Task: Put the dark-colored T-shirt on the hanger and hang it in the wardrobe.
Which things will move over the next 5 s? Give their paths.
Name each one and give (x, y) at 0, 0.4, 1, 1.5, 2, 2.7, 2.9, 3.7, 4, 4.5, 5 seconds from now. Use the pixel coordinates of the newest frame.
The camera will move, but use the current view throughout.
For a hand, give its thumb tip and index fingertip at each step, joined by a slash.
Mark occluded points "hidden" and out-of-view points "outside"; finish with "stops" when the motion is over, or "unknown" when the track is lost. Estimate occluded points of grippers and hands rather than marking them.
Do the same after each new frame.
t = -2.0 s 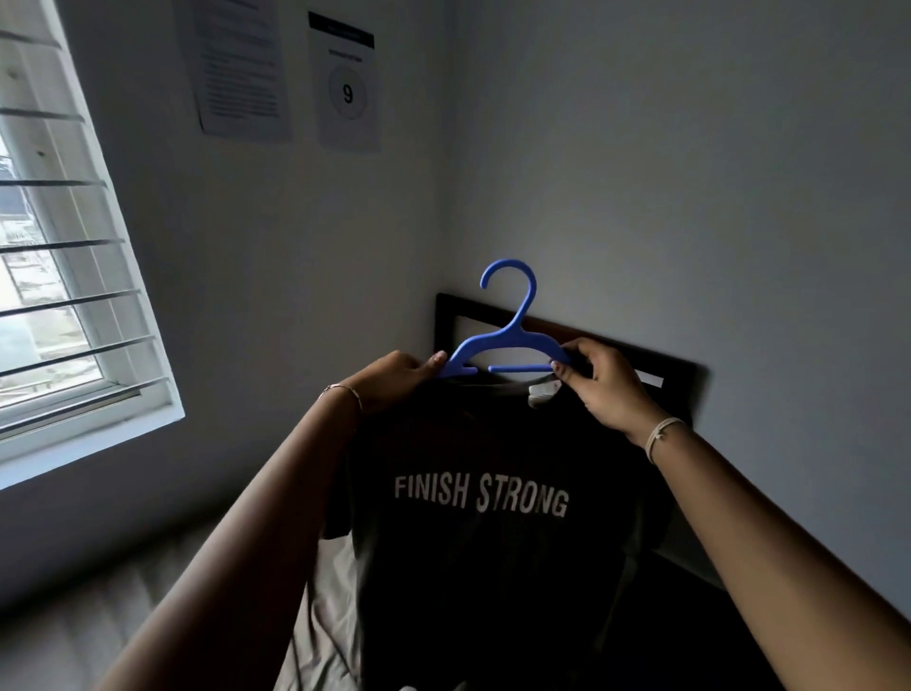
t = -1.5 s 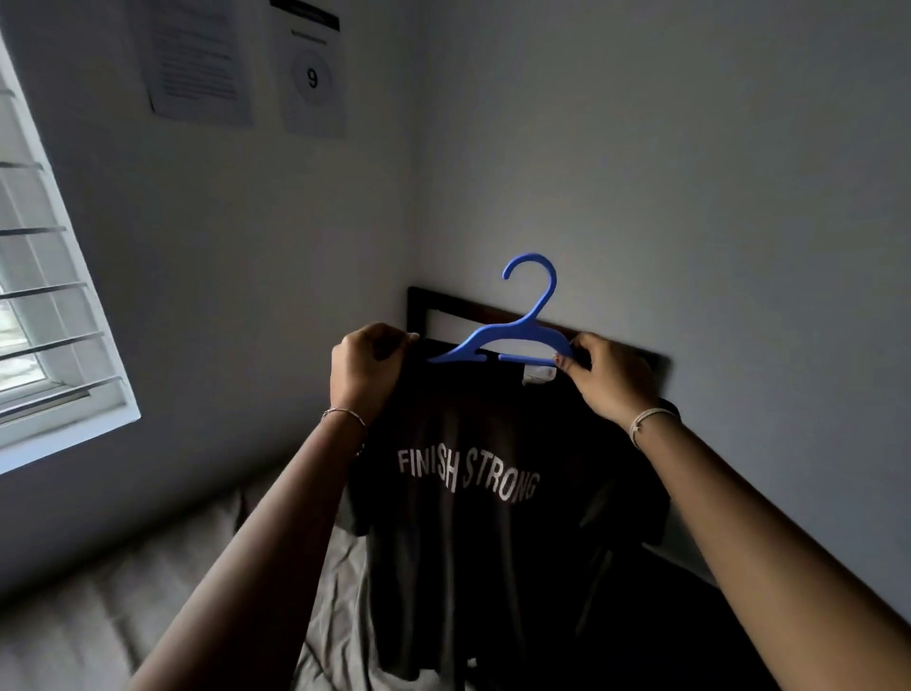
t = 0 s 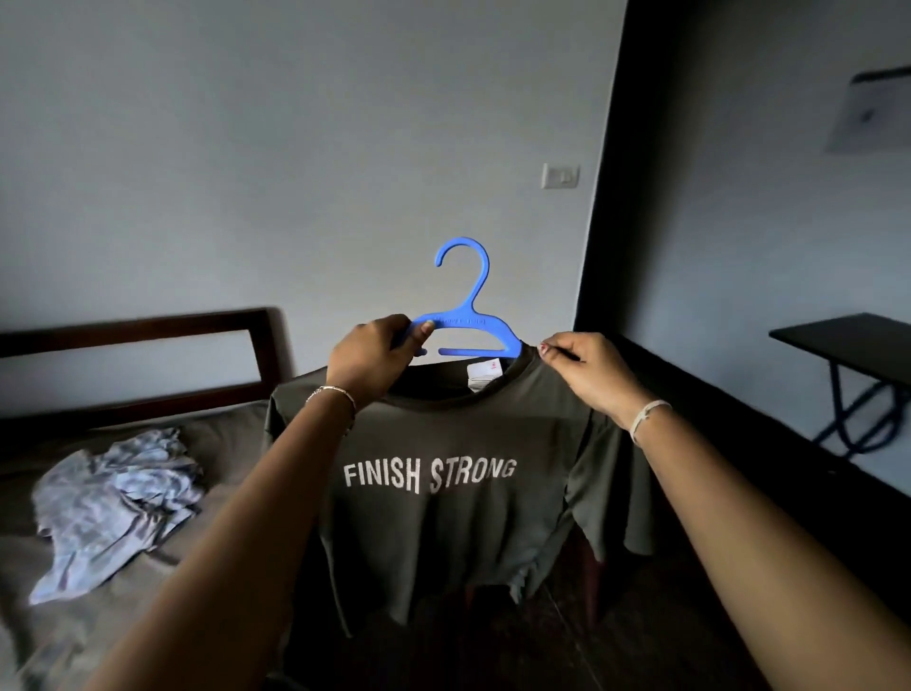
dark olive FINISH STRONG T-shirt: (441, 487) (704, 607) outside outside hidden hidden hidden hidden hidden hidden hidden
blue plastic hanger: (464, 318) (798, 371) outside hidden hidden hidden hidden hidden hidden hidden hidden
left hand: (427, 319)/(411, 348) (725, 381)/(697, 399) outside unknown
right hand: (539, 352)/(531, 357) (888, 416)/(877, 437) outside unknown

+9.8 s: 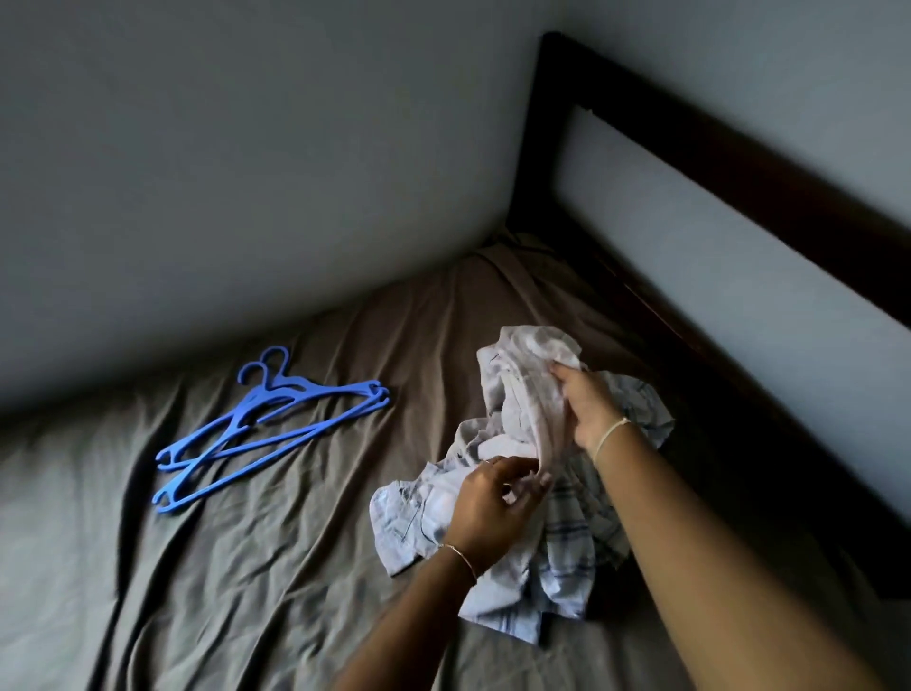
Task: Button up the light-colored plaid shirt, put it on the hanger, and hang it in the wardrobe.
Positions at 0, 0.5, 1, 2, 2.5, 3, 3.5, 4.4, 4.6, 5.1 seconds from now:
light pinkish plaid button-up shirt: (510, 427) (599, 356) hidden hidden hidden hidden hidden hidden hidden hidden
left hand: (543, 475)/(538, 475) (503, 398)/(435, 319) (316, 123)/(314, 107) unknown
right hand: (540, 362)/(534, 371) (816, 103)/(710, 111) unknown

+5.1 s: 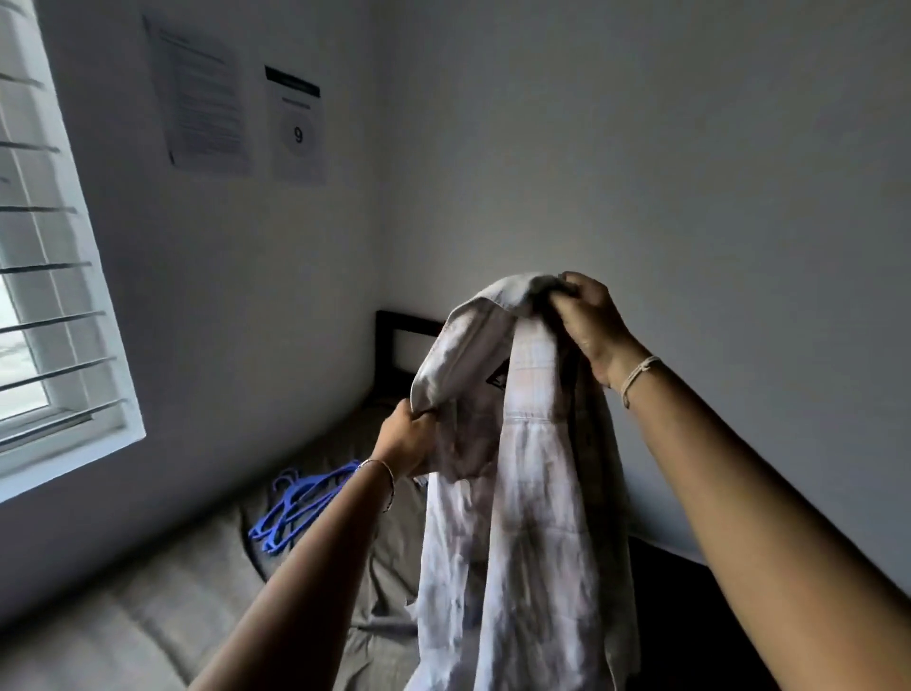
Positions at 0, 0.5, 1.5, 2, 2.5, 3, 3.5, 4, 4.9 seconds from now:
light pinkish plaid button-up shirt: (520, 492) (424, 493) (436, 514) (445, 544) (447, 569) (440, 556) (429, 534) stops
blue plastic hanger: (302, 509) (302, 509) (302, 509) (302, 509) (302, 509) (302, 509) (302, 509) (308, 495) (377, 497)
left hand: (438, 409)/(436, 414) (349, 335)/(370, 379) (404, 408)/(392, 409) (425, 451)/(417, 449) (419, 475)/(413, 477) (392, 492)/(389, 493) (304, 532)/(302, 526) (300, 511)/(297, 515) (346, 513)/(346, 510)
right hand: (536, 299)/(542, 300) (530, 331)/(543, 350) (488, 420)/(494, 423) (492, 468)/(496, 471) (496, 495)/(503, 501) (418, 508)/(433, 477) (344, 555)/(360, 525) (345, 558)/(360, 527) (432, 482)/(419, 484)

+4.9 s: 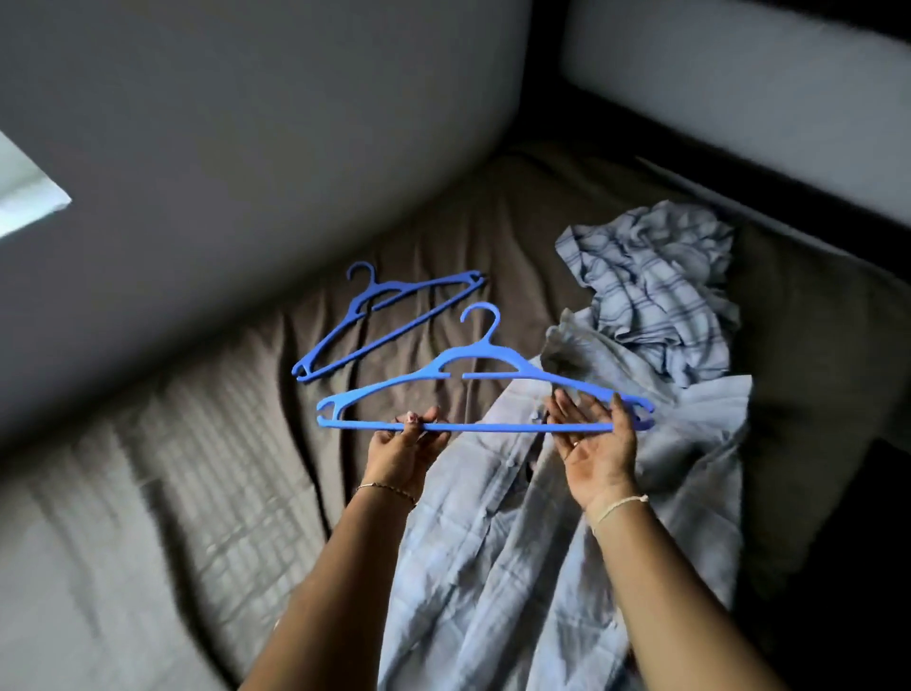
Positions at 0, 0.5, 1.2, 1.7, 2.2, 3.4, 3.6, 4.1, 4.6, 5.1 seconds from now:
light pinkish plaid button-up shirt: (555, 534) (555, 534) (567, 534) (576, 525) (571, 525) (554, 506) (554, 501) (565, 508) (564, 523) (562, 516)
blue plastic hanger: (484, 382) (547, 401) (560, 385) (579, 389) (612, 394) (626, 408) (624, 406) (644, 403) (641, 411) (628, 421)
left hand: (420, 417)/(415, 421) (564, 437)/(566, 429) (580, 419)/(570, 413) (600, 425)/(588, 421) (633, 438)/(631, 435) (506, 324)/(502, 334) (507, 300)/(502, 308) (559, 418)/(563, 412) (571, 474)/(565, 445) (595, 389)/(580, 378)
right hand: (606, 395)/(574, 393) (701, 469)/(661, 456) (688, 456)/(727, 471) (753, 466)/(747, 474) (671, 477)/(671, 457) (598, 433)/(597, 437) (592, 437)/(593, 439) (593, 430)/(595, 431) (590, 445)/(594, 438) (586, 472)/(582, 458)

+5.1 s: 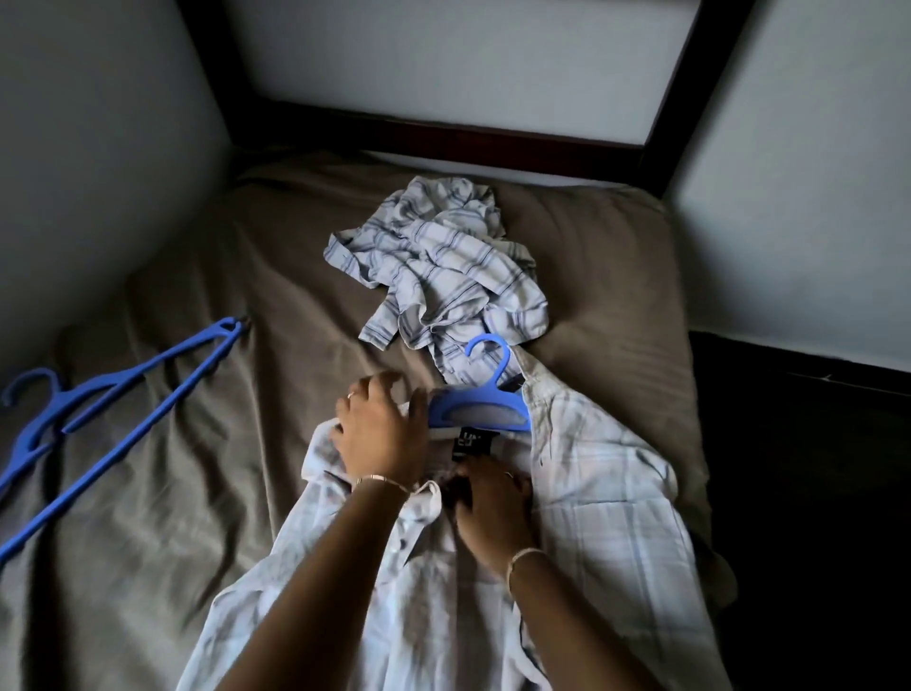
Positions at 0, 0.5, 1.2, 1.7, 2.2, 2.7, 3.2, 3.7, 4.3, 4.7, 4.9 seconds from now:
light pinkish plaid button-up shirt: (463, 570) (468, 546) (463, 562) (460, 560) (475, 535) (478, 538) (468, 559) (470, 578) (469, 573) (467, 588) (464, 587)
blue plastic hanger: (480, 406) (472, 376) (492, 413) (492, 413) (501, 400) (476, 391) (461, 398) stops
left hand: (421, 385)/(400, 383) (383, 343)/(378, 340) (446, 454)/(430, 433) (459, 444)/(411, 412) (462, 415)/(479, 366) (455, 396)/(466, 353) (416, 463)/(398, 482) (466, 482)/(467, 449) (472, 459)/(447, 463) (450, 464)/(442, 474) (457, 472)/(453, 477)
right hand: (461, 495)/(451, 481) (448, 495)/(434, 467) (464, 494)/(456, 482) (555, 374)/(565, 375) (608, 309)/(599, 312) (553, 424)/(532, 397) (526, 464)/(531, 475) (486, 455)/(487, 456) (507, 458)/(501, 468) (518, 456)/(514, 471) (503, 434)/(489, 445)

